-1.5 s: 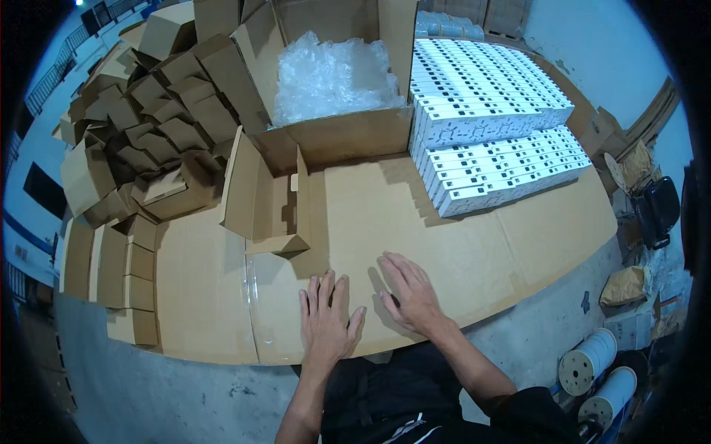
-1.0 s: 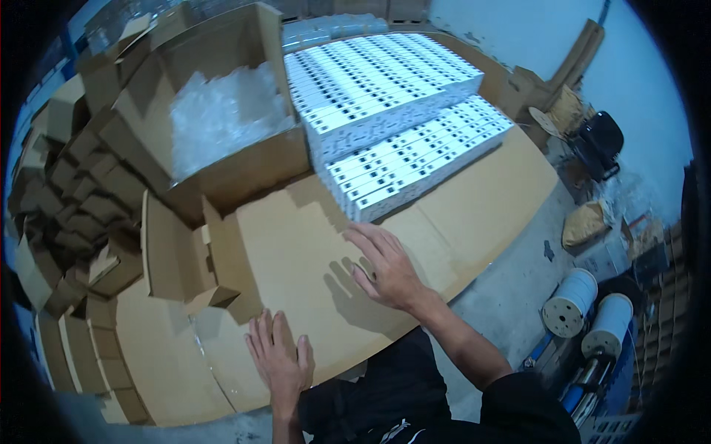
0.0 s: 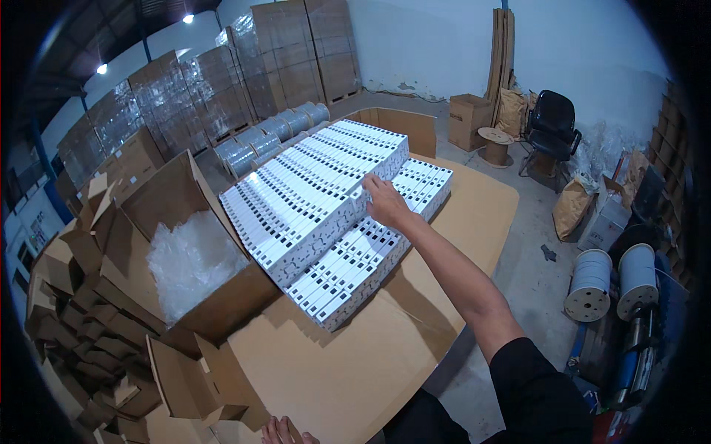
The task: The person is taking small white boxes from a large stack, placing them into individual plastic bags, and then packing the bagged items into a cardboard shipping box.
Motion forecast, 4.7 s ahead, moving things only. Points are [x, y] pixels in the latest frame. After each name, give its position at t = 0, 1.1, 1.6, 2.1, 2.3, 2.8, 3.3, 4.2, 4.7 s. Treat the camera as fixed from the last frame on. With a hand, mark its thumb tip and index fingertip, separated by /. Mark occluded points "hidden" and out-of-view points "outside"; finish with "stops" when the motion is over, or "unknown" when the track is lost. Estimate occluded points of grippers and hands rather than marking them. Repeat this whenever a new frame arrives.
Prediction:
small white box with logo: [362, 198] [289, 322] [231, 353] [260, 367] [266, 375] stops
clear plastic bag: hidden hidden hidden hidden hidden hidden hidden [151, 227] [204, 334]
left hand: [307, 434]/[285, 419] [282, 386]/[275, 367] [243, 361]/[232, 345] [269, 377]/[257, 366] [276, 383]/[261, 372] [283, 389]/[249, 374] [216, 332]/[203, 324] [144, 216]/[143, 220] [186, 341]/[185, 337]
right hand: [370, 201]/[363, 182] [325, 313]/[311, 299] [274, 358]/[263, 348] [293, 361]/[284, 348] [298, 368]/[289, 355] [308, 371]/[296, 351] [341, 393]/[328, 372] [339, 395]/[327, 372] [336, 387]/[326, 366]

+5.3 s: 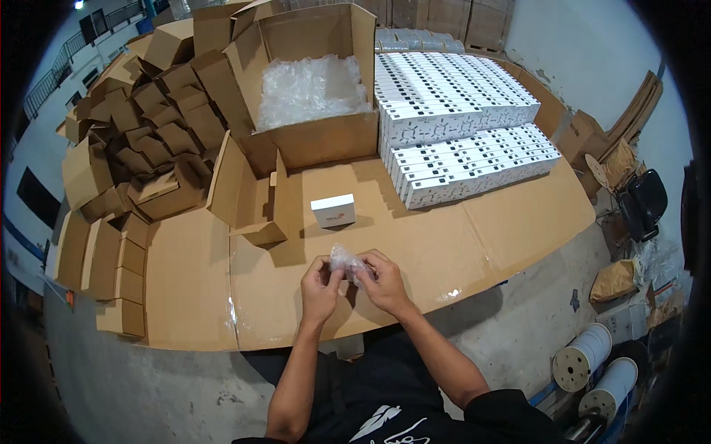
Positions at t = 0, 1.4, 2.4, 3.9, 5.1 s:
clear plastic bag: [348, 264] [356, 250] [342, 265] [350, 276] [348, 270]
left hand: [341, 267]/[340, 262] [322, 256]/[324, 252] [318, 252]/[323, 260] [354, 283]/[339, 267] [349, 288]/[332, 272]
right hand: [359, 268]/[358, 260] [380, 246]/[381, 259] [365, 256]/[365, 262] [359, 256]/[360, 248] [364, 215]/[352, 196]

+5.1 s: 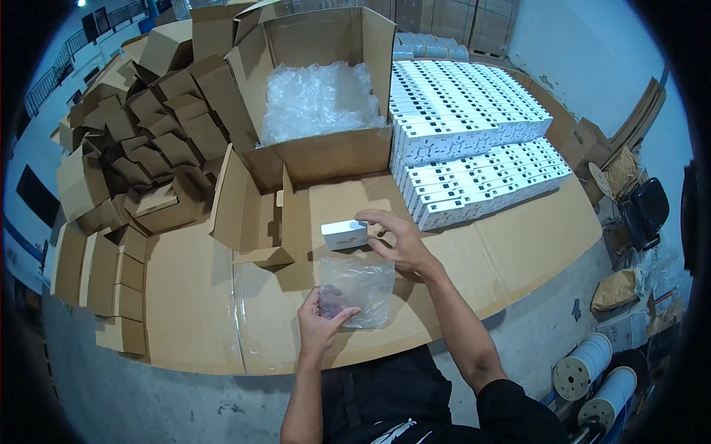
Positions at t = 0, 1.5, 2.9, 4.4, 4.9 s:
small white box with logo: [344, 234] [367, 228] [376, 249] [339, 265] [355, 278]
clear plastic bag: [357, 292] [354, 290] [356, 295] [346, 283] [353, 274]
left hand: [358, 311]/[340, 295] [358, 308]/[336, 294] [358, 307]/[336, 294] [318, 265]/[325, 260] [322, 261]/[329, 252]
right hand: [375, 236]/[362, 217] [393, 239]/[403, 232] [401, 238]/[407, 226] [367, 265]/[361, 261] [378, 256]/[365, 252]

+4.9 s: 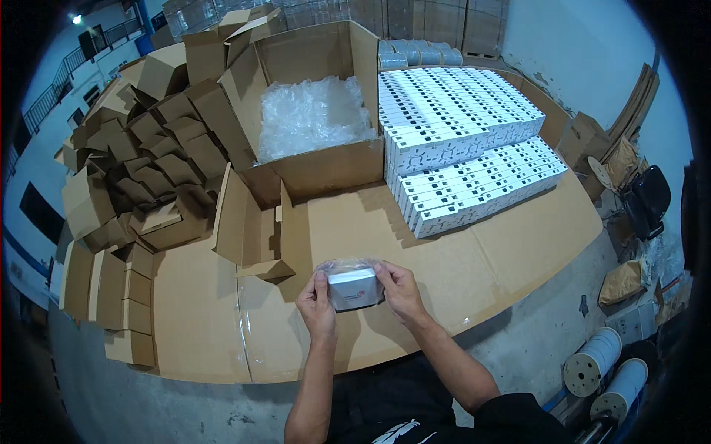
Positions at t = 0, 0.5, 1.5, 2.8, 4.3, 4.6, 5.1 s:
small white box with logo: [353, 289] [357, 292] [354, 292] [356, 237] [265, 195] stops
clear plastic bag: [351, 284] [353, 293] [347, 292] [353, 235] [264, 194] [266, 198] [266, 192]
left hand: [320, 273]/[327, 264] [344, 295]/[340, 283] [338, 285]/[322, 277] [357, 317]/[336, 291] [355, 316]/[344, 294] [354, 316]/[344, 295] [347, 318]/[337, 297]
right hand: [374, 266]/[362, 263] [367, 291]/[361, 277] [372, 299]/[364, 284] [379, 244]/[374, 233] [282, 191]/[275, 184] [282, 194]/[281, 190] [320, 177]/[321, 146]

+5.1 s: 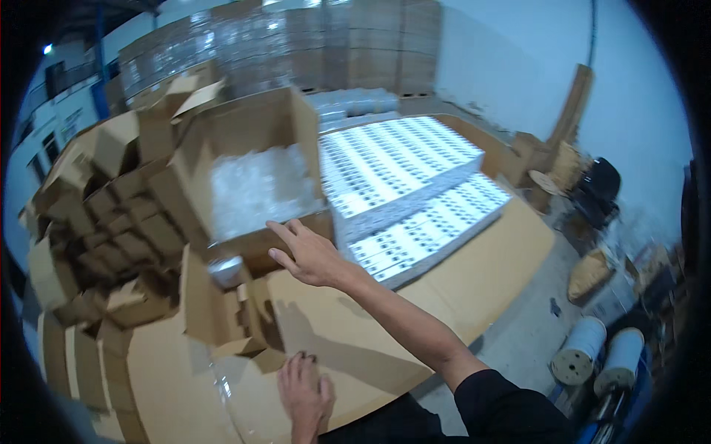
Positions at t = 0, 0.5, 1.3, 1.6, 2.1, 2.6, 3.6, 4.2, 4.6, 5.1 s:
small white box with logo: hidden hidden [467, 174] [472, 176] [470, 186] [355, 310] [321, 323] stops
left hand: [325, 378]/[312, 361] [321, 375]/[311, 361] [319, 374]/[308, 361] [319, 375]/[308, 361] [316, 377]/[306, 362] [314, 345]/[308, 330] [314, 338]/[302, 319] [308, 267]/[294, 251] [244, 169]/[243, 157] [237, 159]/[240, 156]
right hand: [278, 253]/[276, 223] [457, 181]/[460, 161] [469, 179]/[470, 162] [474, 183]/[472, 169] [468, 193]/[471, 182] [362, 310]/[366, 294] [342, 326]/[346, 309] [365, 345]/[362, 322] [360, 347]/[358, 323] [358, 344]/[355, 319]

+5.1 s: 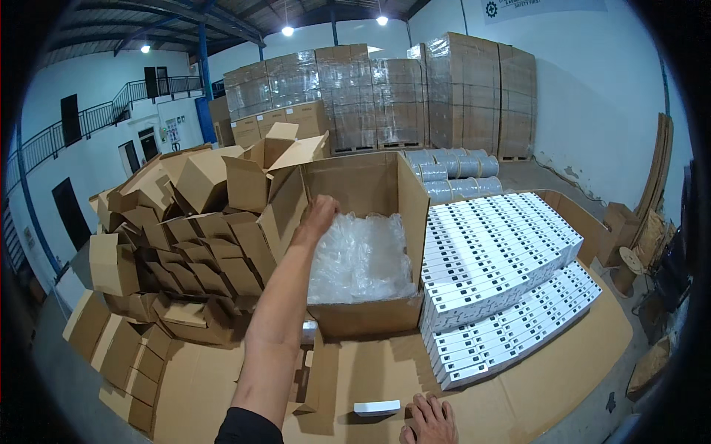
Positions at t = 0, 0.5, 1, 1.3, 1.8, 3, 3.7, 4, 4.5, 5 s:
clear plastic bag: [337, 222] [355, 192] [380, 368] [373, 440] [371, 439] outside outside stops
left hand: [334, 216]/[337, 214] [339, 181]/[337, 180] [344, 365]/[346, 362] [352, 436]/[354, 433] [347, 431]/[351, 433] [362, 443]/[356, 441] [340, 434]/[345, 436] [348, 433]/[348, 435] [347, 434]/[344, 434] [339, 429]/[338, 430]
right hand: [407, 429]/[414, 405] [407, 431]/[415, 407] [426, 415]/[429, 400] [392, 436]/[393, 432] [388, 443]/[396, 434] [395, 426]/[393, 428] [391, 431]/[389, 433] [381, 434]/[385, 434] [393, 430]/[391, 431] [390, 437]/[391, 443]

